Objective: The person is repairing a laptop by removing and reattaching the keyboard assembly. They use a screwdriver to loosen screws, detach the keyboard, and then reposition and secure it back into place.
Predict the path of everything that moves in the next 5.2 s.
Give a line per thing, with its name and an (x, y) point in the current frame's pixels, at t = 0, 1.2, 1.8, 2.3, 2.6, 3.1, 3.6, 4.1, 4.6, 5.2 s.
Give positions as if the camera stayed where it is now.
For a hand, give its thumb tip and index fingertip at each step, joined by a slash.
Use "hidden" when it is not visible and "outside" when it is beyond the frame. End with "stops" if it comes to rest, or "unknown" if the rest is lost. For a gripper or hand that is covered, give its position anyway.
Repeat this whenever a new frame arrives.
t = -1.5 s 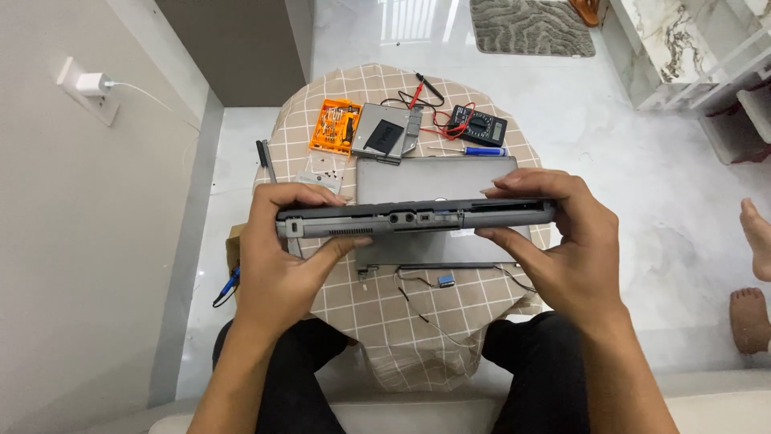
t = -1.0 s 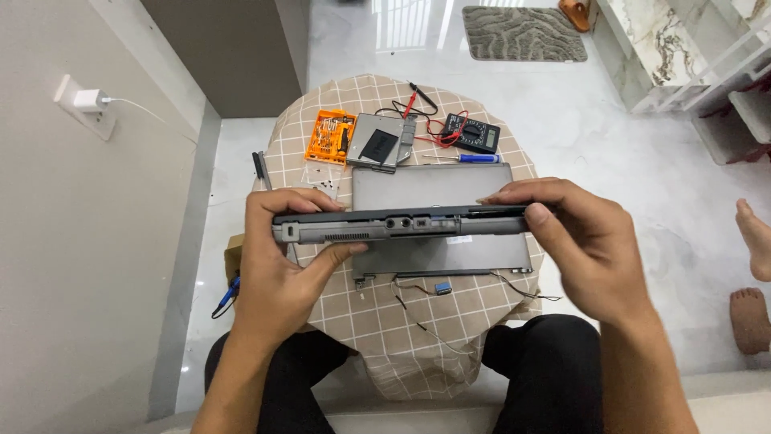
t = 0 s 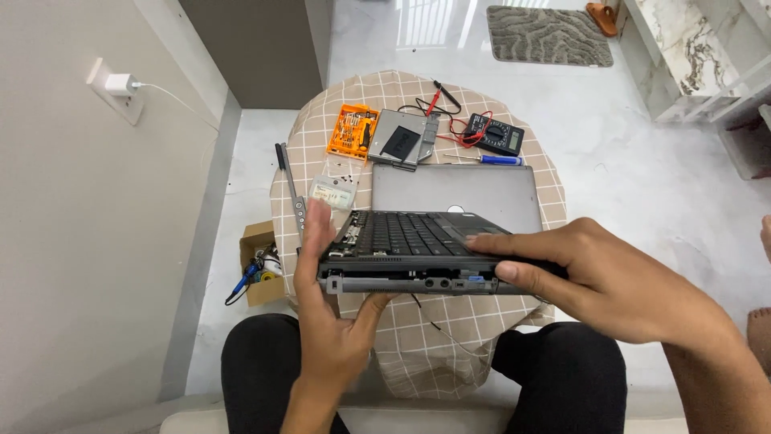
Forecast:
laptop base with black keyboard: (428, 245) (435, 253) (436, 248) (440, 248) (440, 241) (418, 204) (437, 146) (456, 187) (423, 214) (404, 217)
left hand: (388, 283)/(317, 218) (360, 304)/(356, 287) (364, 304)/(369, 284) (338, 302)/(334, 284) (323, 284)/(320, 272) (336, 213)/(326, 190) (350, 125)/(334, 113) (354, 159)/(349, 138) (340, 208)/(333, 170) (308, 196)/(317, 157)
right hand: (502, 269)/(466, 244) (550, 307)/(521, 267) (548, 300)/(529, 261) (581, 308)/(549, 281) (571, 303)/(542, 286) (537, 245)/(536, 213) (542, 178)/(555, 148) (519, 237)/(564, 189) (452, 263)/(441, 221) (461, 255)/(429, 221)

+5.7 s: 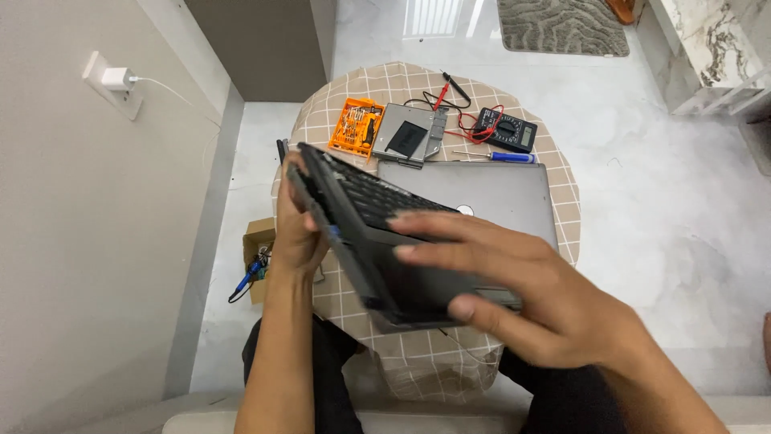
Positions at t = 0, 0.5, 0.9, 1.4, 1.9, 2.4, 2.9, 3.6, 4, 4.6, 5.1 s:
laptop base with black keyboard: (392, 239) (380, 226) (362, 214) (364, 229) (395, 231) (403, 221) (403, 219) (416, 251) (428, 260) stops
left hand: (316, 224)/(317, 169) (343, 213)/(334, 162) (324, 216)/(322, 167) (311, 217)/(312, 175) (303, 218)/(307, 169) (298, 219)/(298, 174) (294, 229)/(287, 188) (317, 331)/(336, 278) (336, 332)/(361, 316) (321, 330)/(340, 287) (333, 317)/(338, 291)
right hand: (457, 305)/(403, 260) (443, 307)/(439, 302) (397, 310)/(419, 289) (386, 262)/(408, 253) (408, 286)/(365, 219) (405, 283)/(381, 212) (402, 273)/(390, 219) (330, 317)/(336, 276) (345, 333)/(337, 292) (399, 315)/(397, 271) (391, 320)/(400, 276)

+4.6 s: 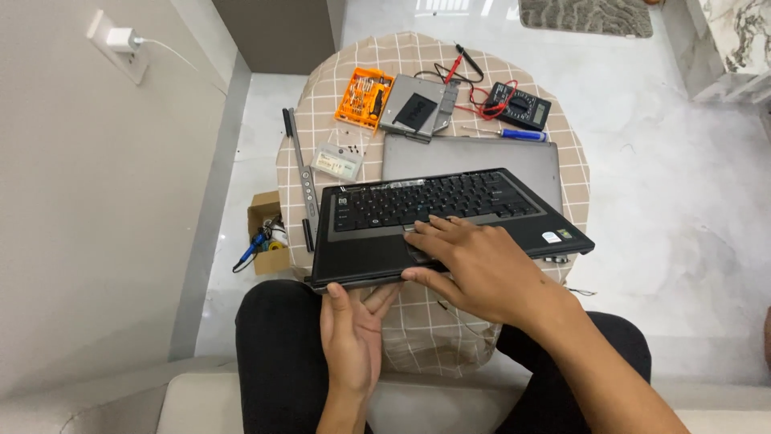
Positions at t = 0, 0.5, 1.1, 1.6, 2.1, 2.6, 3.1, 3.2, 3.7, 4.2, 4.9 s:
laptop base with black keyboard: (434, 222) (436, 222) (436, 223) (434, 226) (442, 219) (446, 208) (457, 213) (458, 209) (446, 231) (441, 262) (433, 268)
left hand: (330, 287)/(350, 248) (342, 276)/(346, 253) (351, 269)/(350, 254) (347, 273)/(342, 250) (349, 257)/(348, 252) (342, 217)/(336, 230) (351, 197)/(342, 212) (357, 190)/(345, 209) (363, 216)/(339, 226) (383, 315)/(386, 283) (370, 316)/(381, 293)
right hand: (408, 276)/(407, 235) (399, 283)/(410, 241) (397, 277)/(409, 240) (401, 284)/(413, 252) (472, 247)/(457, 236) (480, 215)/(465, 210) (484, 218)/(478, 206) (484, 213)/(478, 200) (478, 257)/(466, 237) (413, 340)/(418, 264) (394, 330)/(400, 276)

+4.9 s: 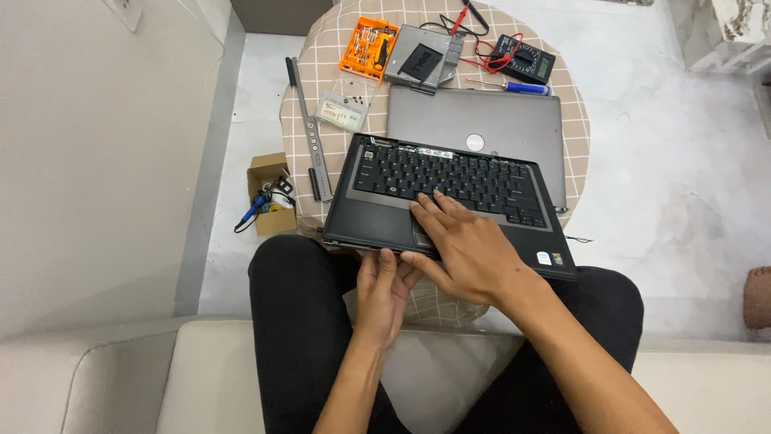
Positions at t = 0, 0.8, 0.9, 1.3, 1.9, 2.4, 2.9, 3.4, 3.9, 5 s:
laptop base with black keyboard: (443, 200) (447, 197) (449, 199) (455, 201) (461, 195) (469, 193) (470, 207) (475, 205) (470, 204) (456, 202)
blue-handled screwdriver: (516, 87) (516, 87) (516, 87) (525, 89) (537, 93) (517, 189) (482, 353) (489, 358) (489, 365) (508, 356)
left hand: (382, 248)/(391, 230) (401, 250)/(384, 224) (403, 251)/(390, 228) (407, 259)/(403, 237) (418, 255)/(410, 238) (430, 258)/(425, 259) (435, 270)/(427, 276) (441, 274)/(435, 276) (445, 278)/(447, 293) (431, 275)/(426, 279)
right hand: (407, 255)/(412, 209) (410, 250)/(414, 207) (412, 251)/(415, 207) (435, 264)/(438, 224) (499, 85)/(489, 82) (569, 156)/(556, 179) (457, 283)/(438, 293) (472, 285)/(454, 295) (474, 296)/(461, 303) (491, 282)/(468, 285)

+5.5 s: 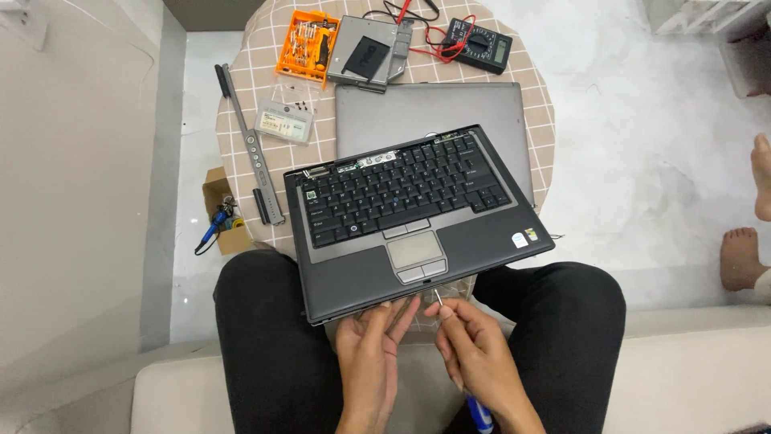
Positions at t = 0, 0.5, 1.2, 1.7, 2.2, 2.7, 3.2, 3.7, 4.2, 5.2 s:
blue-handled screwdriver: (467, 386) (469, 382) (461, 375) (499, 361) (511, 356) (512, 357) (512, 358) (531, 354) (521, 356) (562, 301)
left hand: (386, 302)/(383, 314) (392, 300)/(394, 308) (386, 303)/(384, 294) (377, 311)/(372, 320) (376, 312)/(372, 292) (378, 308)/(378, 291) (379, 306)/(377, 316) (377, 306)/(382, 297) (377, 307)/(375, 288) (356, 277)/(364, 273)
right hand: (445, 308)/(424, 316) (442, 304)/(423, 313) (442, 296)/(426, 306) (487, 281)/(473, 292) (492, 282)/(476, 293) (492, 284)/(473, 285) (490, 278)/(475, 288) (511, 278)/(494, 288) (492, 283)/(478, 297) (538, 243)/(558, 210)

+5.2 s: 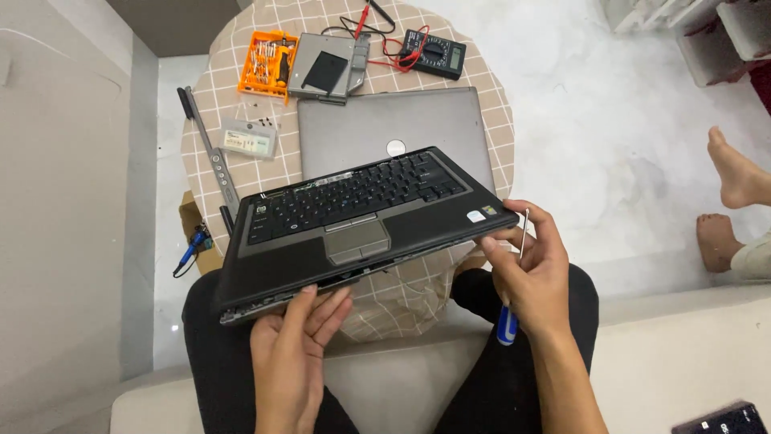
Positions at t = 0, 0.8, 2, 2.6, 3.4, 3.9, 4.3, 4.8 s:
laptop base with black keyboard: (357, 222) (359, 211) (349, 209) (344, 207) (344, 212) (339, 215) (340, 221) (346, 224)
blue-handled screwdriver: (513, 295) (480, 276) (477, 280) (480, 309) (483, 347) (489, 340) (488, 340) (511, 341)
left hand: (312, 288)/(322, 283) (313, 278)/(328, 280) (361, 268)/(360, 292) (410, 251)/(417, 244) (411, 262)/(415, 250) (403, 269)/(404, 257) (404, 273)/(403, 263) (404, 279)/(406, 275)
right hand: (487, 241)/(504, 207) (480, 227)/(501, 193) (495, 232)/(481, 221) (463, 276)/(450, 271) (444, 265)/(429, 278) (455, 256)/(440, 274) (461, 259)/(445, 270) (484, 262)/(468, 275)

